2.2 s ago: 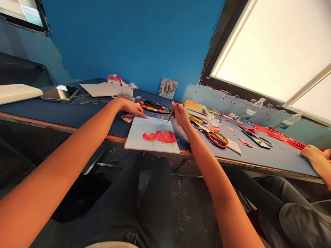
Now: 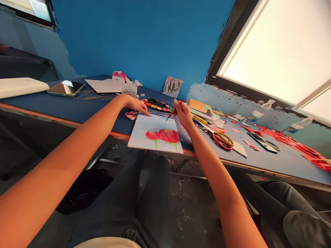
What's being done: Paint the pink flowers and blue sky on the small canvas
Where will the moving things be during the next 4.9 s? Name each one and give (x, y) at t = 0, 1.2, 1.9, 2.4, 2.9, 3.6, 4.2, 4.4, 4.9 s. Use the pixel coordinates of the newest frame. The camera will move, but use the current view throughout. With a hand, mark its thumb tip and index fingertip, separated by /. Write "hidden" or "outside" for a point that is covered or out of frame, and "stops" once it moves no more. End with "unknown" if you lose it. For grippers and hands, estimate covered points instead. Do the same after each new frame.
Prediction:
thin red paintbrush: (173, 112) (171, 104) (162, 103) (160, 101) (162, 102) (179, 93) (163, 108) (163, 108) (166, 102)
right hand: (175, 101)/(172, 113) (169, 98)/(167, 106) (159, 102)/(158, 105) (158, 100)/(156, 104) (161, 101)/(158, 104) (178, 86)/(172, 97) (159, 99)/(162, 110) (159, 99)/(160, 111) (163, 98)/(161, 106)

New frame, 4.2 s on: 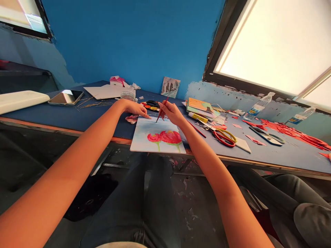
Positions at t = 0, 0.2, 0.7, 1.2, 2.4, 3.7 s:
thin red paintbrush: (162, 110) (162, 110) (165, 103) (159, 104) (159, 104) (157, 107)
right hand: (157, 101)/(161, 112) (158, 101)/(160, 112) (161, 100)/(160, 108) (156, 102)/(157, 105) stops

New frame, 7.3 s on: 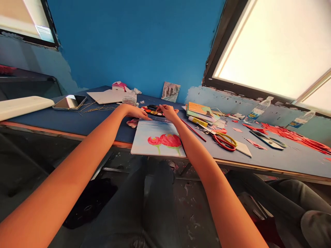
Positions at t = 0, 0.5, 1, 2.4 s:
thin red paintbrush: hidden (160, 108) (164, 102) (155, 114)

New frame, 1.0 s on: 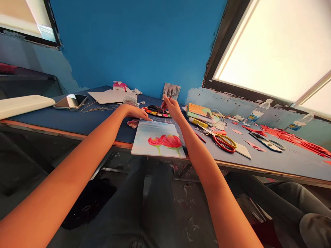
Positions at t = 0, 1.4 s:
thin red paintbrush: (165, 103) (155, 115)
right hand: (161, 93)/(160, 108) (149, 101)/(155, 115)

